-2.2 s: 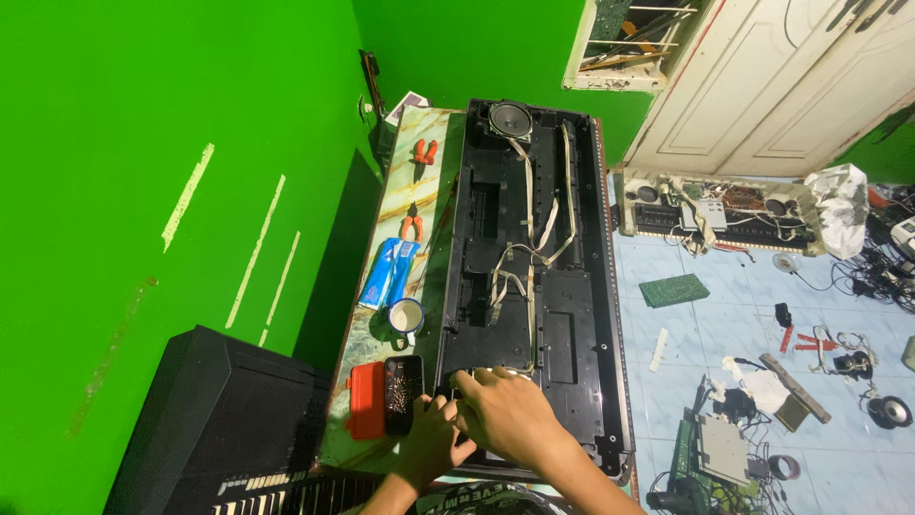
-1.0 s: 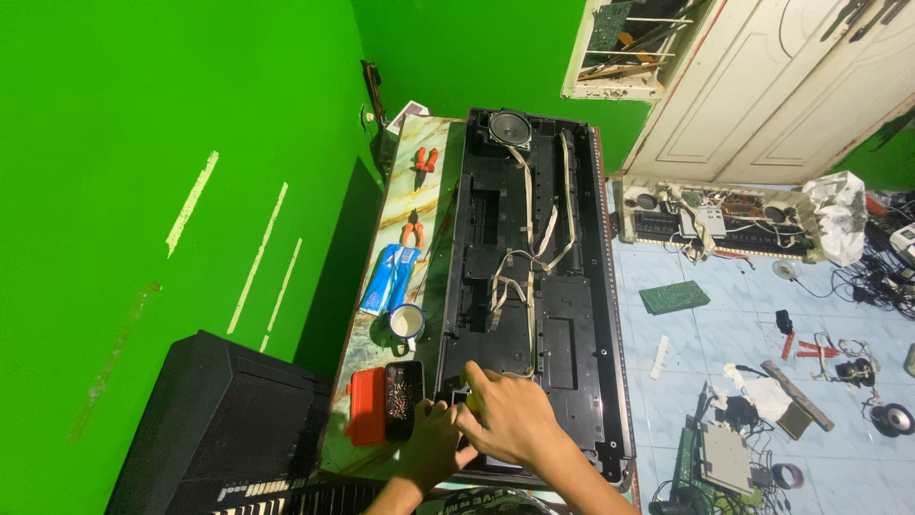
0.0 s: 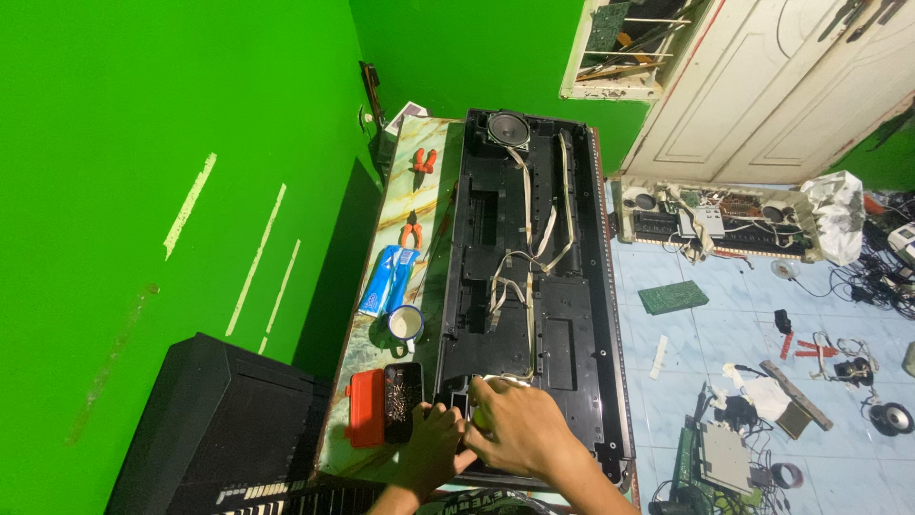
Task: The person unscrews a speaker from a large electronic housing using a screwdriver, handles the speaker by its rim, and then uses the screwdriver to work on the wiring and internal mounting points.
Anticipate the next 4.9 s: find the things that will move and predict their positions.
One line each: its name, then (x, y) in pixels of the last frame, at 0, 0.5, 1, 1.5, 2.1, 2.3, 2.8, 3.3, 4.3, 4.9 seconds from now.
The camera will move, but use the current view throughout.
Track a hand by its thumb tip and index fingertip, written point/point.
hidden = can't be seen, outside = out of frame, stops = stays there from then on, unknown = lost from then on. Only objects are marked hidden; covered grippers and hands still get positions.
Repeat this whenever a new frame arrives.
red and yellow screwdriver: (480, 419) (476, 427) (482, 416) (483, 413) (481, 413) (484, 414) (487, 415) (484, 418) (488, 370) hidden
left hand: (477, 455)/(461, 438) (476, 450)/(463, 434) (478, 455)/(464, 437) (474, 443)/(461, 437) (473, 444)/(465, 434) (474, 444)/(466, 432) (473, 442)/(462, 435) (477, 451)/(465, 428) (441, 411)/(433, 411) (437, 389)/(428, 392)
right hand: (468, 427)/(486, 388) (464, 443)/(479, 408) (472, 434)/(486, 397) (475, 427)/(485, 392) (470, 426)/(484, 394) (472, 431)/(490, 414) (476, 432)/(490, 415) (475, 438)/(489, 416) (463, 365)/(495, 376) (450, 352)/(474, 343)

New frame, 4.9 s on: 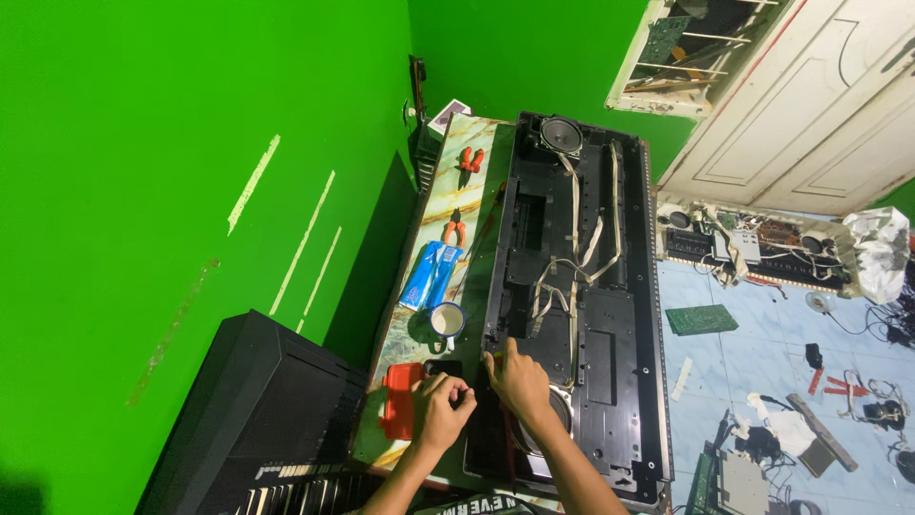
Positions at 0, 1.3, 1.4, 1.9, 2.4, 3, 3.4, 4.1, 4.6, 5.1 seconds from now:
red and yellow screwdriver: hidden (499, 376) (499, 376) (499, 376) (498, 372) (503, 384) (528, 392) (607, 468) (643, 469) (639, 461)
left hand: (472, 391)/(463, 394) (424, 389)/(415, 384) (422, 392)/(413, 386) (427, 398)/(426, 384) (483, 400)/(481, 387) (500, 415)/(500, 400) (517, 432)/(517, 408) (566, 447)/(569, 437) (557, 460)/(562, 446) (568, 451)/(571, 438)
right hand: (485, 355)/(509, 348) (430, 396)/(429, 382) (429, 396)/(429, 384) (440, 405)/(434, 386) (489, 403)/(489, 389) (510, 414)/(515, 398) (527, 419)/(538, 395) (606, 480)/(601, 456) (690, 483)/(621, 463) (675, 465)/(618, 458)

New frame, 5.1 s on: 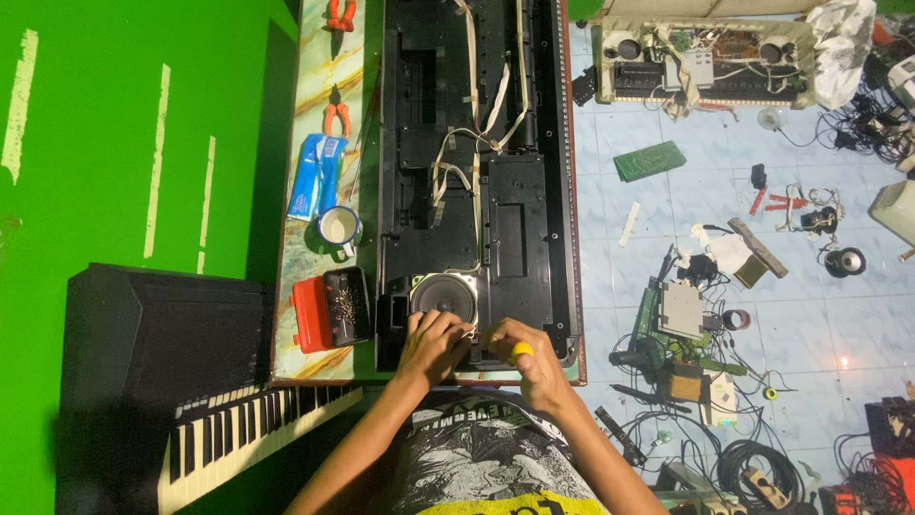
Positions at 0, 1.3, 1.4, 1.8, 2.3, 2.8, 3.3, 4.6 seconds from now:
right hand: (529, 358)/(498, 348) (520, 340)/(499, 339) (520, 339)/(500, 339) (523, 338)/(506, 341) (521, 342)/(496, 340) (512, 344)/(493, 339) stops

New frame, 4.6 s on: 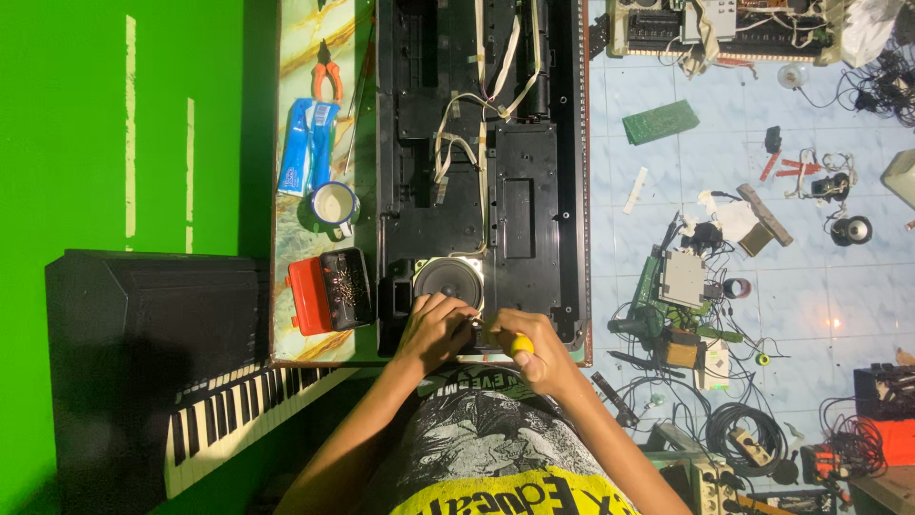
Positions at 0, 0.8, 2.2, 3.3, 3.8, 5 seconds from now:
left hand: (470, 324)/(473, 316) (471, 327)/(474, 317) (482, 342)/(478, 328) (470, 340)/(478, 324) (472, 342)/(471, 329) (474, 343)/(468, 338)
right hand: (524, 353)/(499, 333) (489, 361)/(489, 346) (472, 349)/(499, 343) (480, 353)/(503, 342) (477, 362)/(481, 339) (483, 358)/(480, 336)

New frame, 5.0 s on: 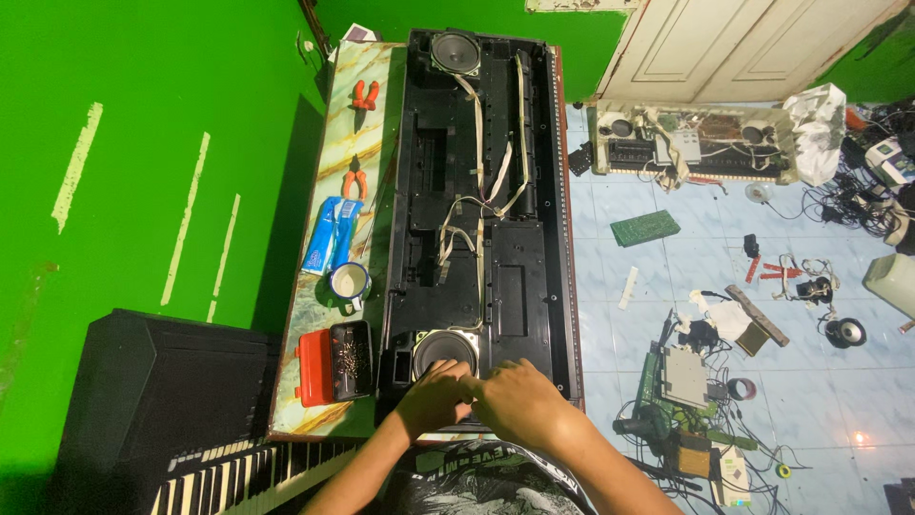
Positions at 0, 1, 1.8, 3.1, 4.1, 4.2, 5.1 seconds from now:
right hand: (475, 404)/(473, 386) (474, 402)/(476, 390) (490, 387)/(488, 355) (479, 397)/(490, 380) (473, 401)/(486, 386) (475, 403)/(484, 386) (478, 406)/(490, 382)

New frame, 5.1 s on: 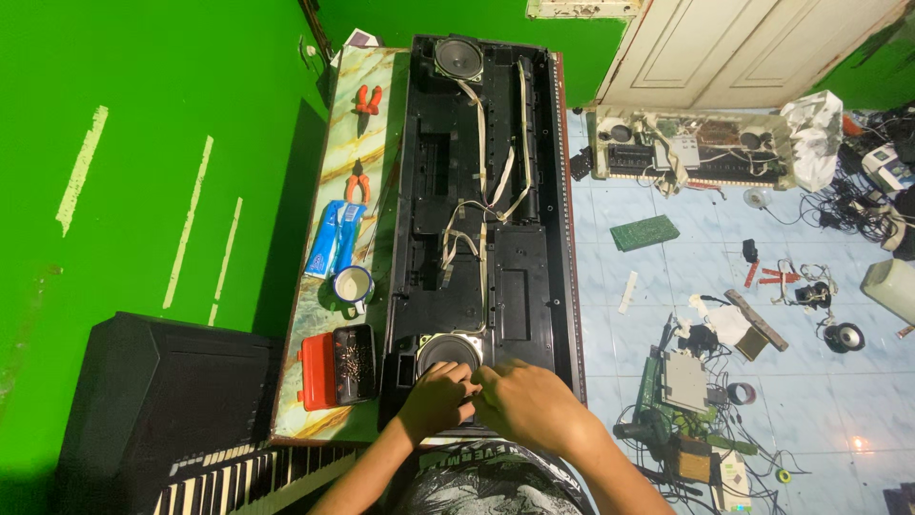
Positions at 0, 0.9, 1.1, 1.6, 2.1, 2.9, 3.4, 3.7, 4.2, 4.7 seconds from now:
right hand: (480, 407)/(492, 383) (477, 392)/(494, 380) (491, 408)/(485, 386) (472, 379)/(501, 376) (478, 394)/(491, 373) (480, 396)/(491, 366) (477, 379)/(501, 369) (480, 390)/(494, 376) (485, 390)/(490, 359) (485, 398)/(488, 373)

